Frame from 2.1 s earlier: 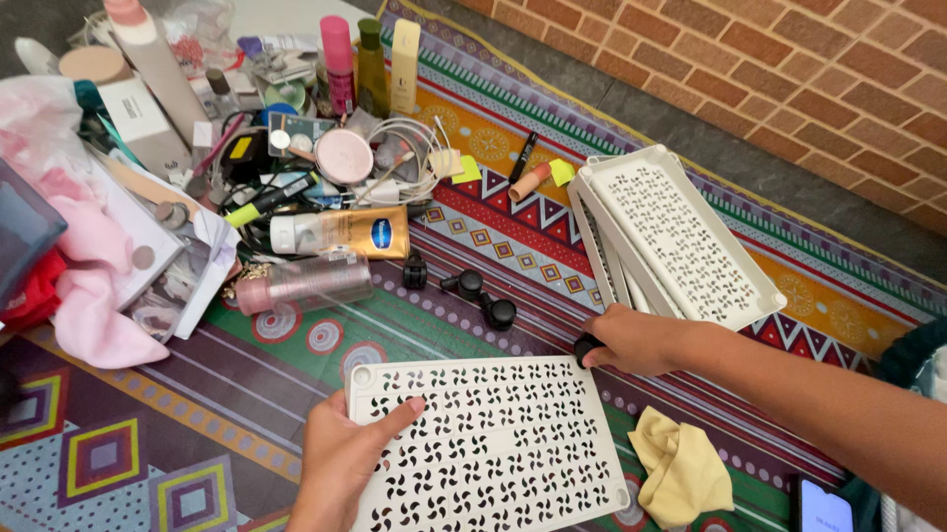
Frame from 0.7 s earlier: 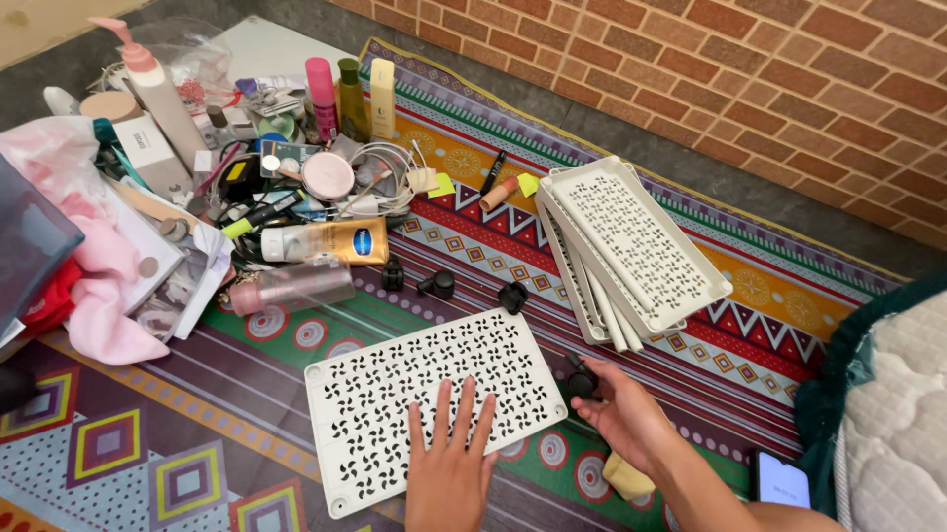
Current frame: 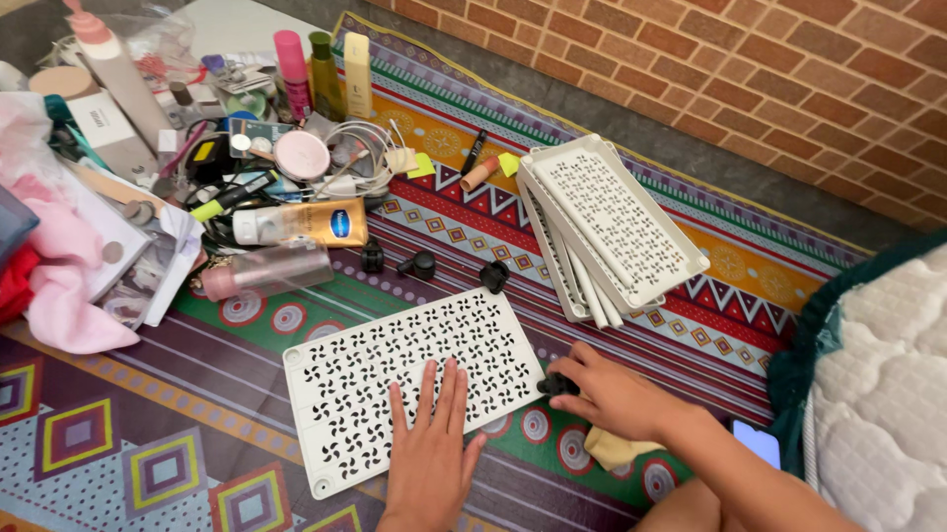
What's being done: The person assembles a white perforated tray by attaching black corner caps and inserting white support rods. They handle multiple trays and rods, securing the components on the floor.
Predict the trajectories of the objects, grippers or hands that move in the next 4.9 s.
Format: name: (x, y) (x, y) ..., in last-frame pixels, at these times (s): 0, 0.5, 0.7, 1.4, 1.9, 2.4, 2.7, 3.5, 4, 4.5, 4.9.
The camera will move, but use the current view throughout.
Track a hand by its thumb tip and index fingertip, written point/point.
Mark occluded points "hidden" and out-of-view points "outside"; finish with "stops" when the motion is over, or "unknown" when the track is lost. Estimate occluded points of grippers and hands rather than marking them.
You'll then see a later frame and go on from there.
white perforated tray: (414, 389) (416, 388) (413, 389) (419, 387) (417, 377) stops
black caster wheel: (558, 384) (565, 374) (570, 374) (581, 380) (554, 377) (553, 376) stops
left hand: (484, 434)/(462, 366) (506, 424)/(482, 368) (556, 420)/(531, 378) (459, 431)/(409, 378) (447, 436)/(356, 349) (458, 436)/(364, 343) (458, 424)/(364, 343) (455, 429)/(358, 340) (460, 429)/(367, 342) (461, 424)/(367, 343) (460, 434)/(363, 344)
right hand: (555, 408)/(552, 378) (563, 389)/(565, 368) (578, 384)/(568, 371) (587, 389)/(578, 375) (556, 398)/(549, 369) (559, 393)/(569, 368) (552, 388)/(565, 363) (523, 370)/(569, 391) (535, 391)/(556, 369) (521, 346)/(545, 357) (583, 386)/(546, 363)

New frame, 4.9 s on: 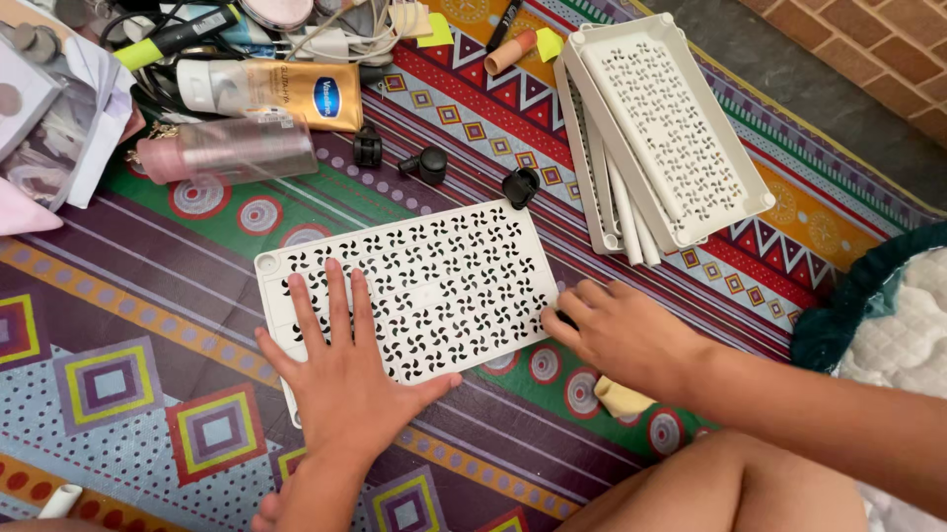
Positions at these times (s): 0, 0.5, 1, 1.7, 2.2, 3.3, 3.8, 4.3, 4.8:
white perforated tray: (414, 304) (421, 293) (421, 297) (421, 290) (425, 287) (424, 290) (424, 285) (430, 291) (427, 294)
left hand: (458, 382)/(350, 265) (460, 372)/(356, 264) (461, 373)/(354, 263) (463, 361)/(359, 263) (467, 360)/(362, 261) (467, 360)/(358, 267) (469, 355)/(363, 264) (472, 358)/(368, 263) (470, 366)/(365, 265)
right hand: (602, 343)/(565, 312) (559, 329)/(578, 307) (574, 340)/(545, 284) (578, 333)/(577, 303) (594, 317)/(586, 300) (565, 347)/(586, 299) (570, 338)/(596, 310) (565, 315)/(590, 316) (567, 289)/(573, 322)

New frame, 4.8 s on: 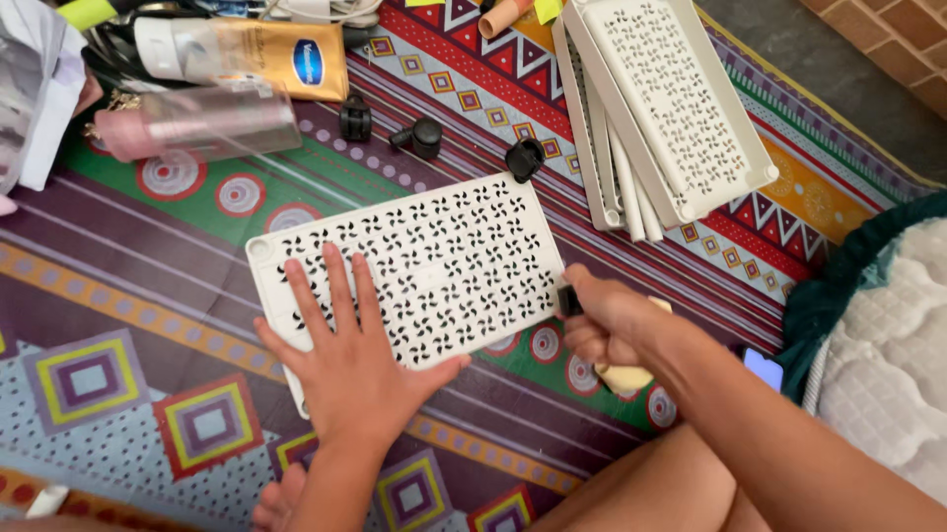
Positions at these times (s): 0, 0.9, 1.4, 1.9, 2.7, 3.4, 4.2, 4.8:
black caster wheel: (570, 300) (568, 283) (587, 332) (583, 283) (590, 301) (581, 287) (577, 324) (585, 321)
right hand: (566, 274)/(571, 308) (559, 297)/(600, 296) (593, 323)/(577, 267) (597, 320)/(590, 280) (549, 304)/(590, 327) (561, 318)/(585, 304) (584, 328)/(577, 295) (555, 298)/(607, 321)

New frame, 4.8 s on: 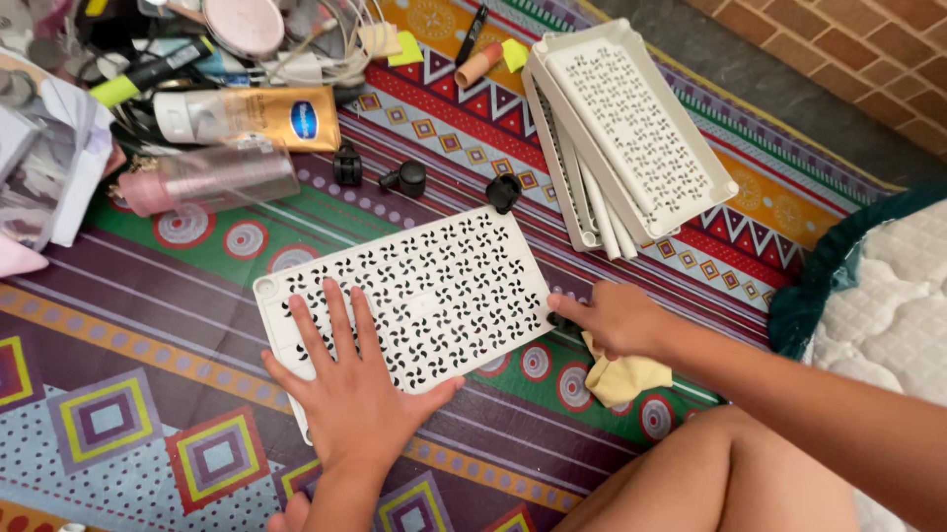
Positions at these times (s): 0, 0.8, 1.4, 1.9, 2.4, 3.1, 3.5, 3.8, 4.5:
white perforated tray: (413, 312) (411, 309) (429, 323) (430, 380) (409, 355) (450, 320) (466, 288) (470, 281) (470, 274)
black caster wheel: (558, 318) (556, 320) (607, 319) (567, 312) stops
black caster wheel: (407, 179) (407, 179) (407, 179) (407, 179) (407, 179) (431, 132) (479, 369) (421, 415) (407, 408)
left hand: (460, 380)/(351, 278) (456, 379)/(342, 273) (291, 341)/(297, 332) (448, 434)/(454, 377) (377, 430)/(362, 344) (394, 371)/(353, 342) (378, 369)/(360, 388) (382, 362)/(384, 388) (388, 361)/(384, 385)
right hand: (549, 314)/(602, 333) (572, 290)/(556, 355) (575, 325)/(574, 287) (603, 318)/(598, 308) (540, 293)/(565, 264) (425, 155)/(446, 126) (471, 381)/(460, 353) (415, 442)/(420, 384) (392, 420)/(428, 401)

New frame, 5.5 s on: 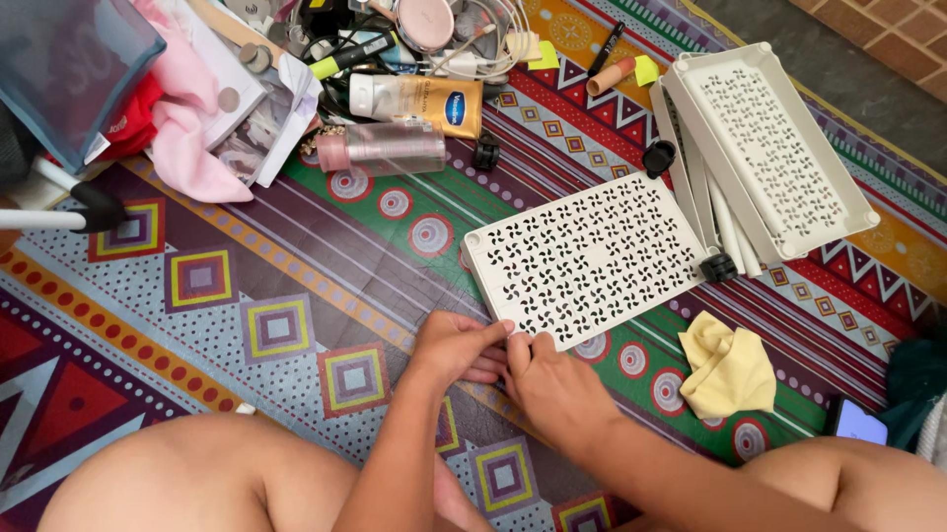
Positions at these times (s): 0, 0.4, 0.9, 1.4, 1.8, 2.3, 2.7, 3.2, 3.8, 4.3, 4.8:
black caster wheel: (518, 381) (513, 393) hidden hidden hidden (518, 359) (518, 368) (509, 351) (518, 350) (525, 350) (525, 367)
right hand: (507, 372)/(524, 348) (517, 413)/(509, 335) (531, 365)/(530, 342) (546, 361)/(519, 354) (529, 355)/(512, 343) (505, 361)/(537, 361) (542, 390)/(543, 348) (514, 376)/(524, 344) (544, 359)/(523, 348) (543, 363)/(553, 345) (528, 381)/(571, 391)

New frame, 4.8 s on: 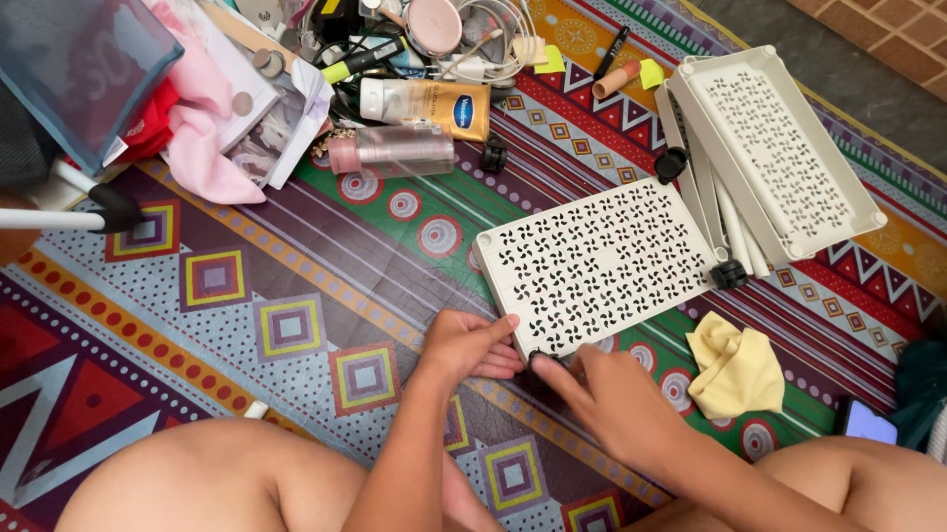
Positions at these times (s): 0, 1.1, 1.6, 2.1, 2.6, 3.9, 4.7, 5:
white perforated tray: (599, 269) (612, 246) (607, 237) (599, 252) (560, 210) (576, 182) (574, 177) (570, 185)
black caster wheel: (539, 362) (751, 301) (727, 284) (584, 335) (644, 327) (645, 284) (639, 282) (637, 278)
left hand: (514, 318)/(509, 343) (590, 298)/(590, 273) (582, 291)/(581, 262) (522, 285)/(516, 310) (584, 342)/(585, 347) (584, 298)/(567, 234) stops
right hand: (541, 377)/(583, 387) (748, 333)/(743, 273) (778, 288)/(702, 271) (579, 359)/(579, 311) (635, 351)/(653, 311) (648, 303)/(669, 276) (626, 284)/(656, 293) (621, 272)/(643, 289)

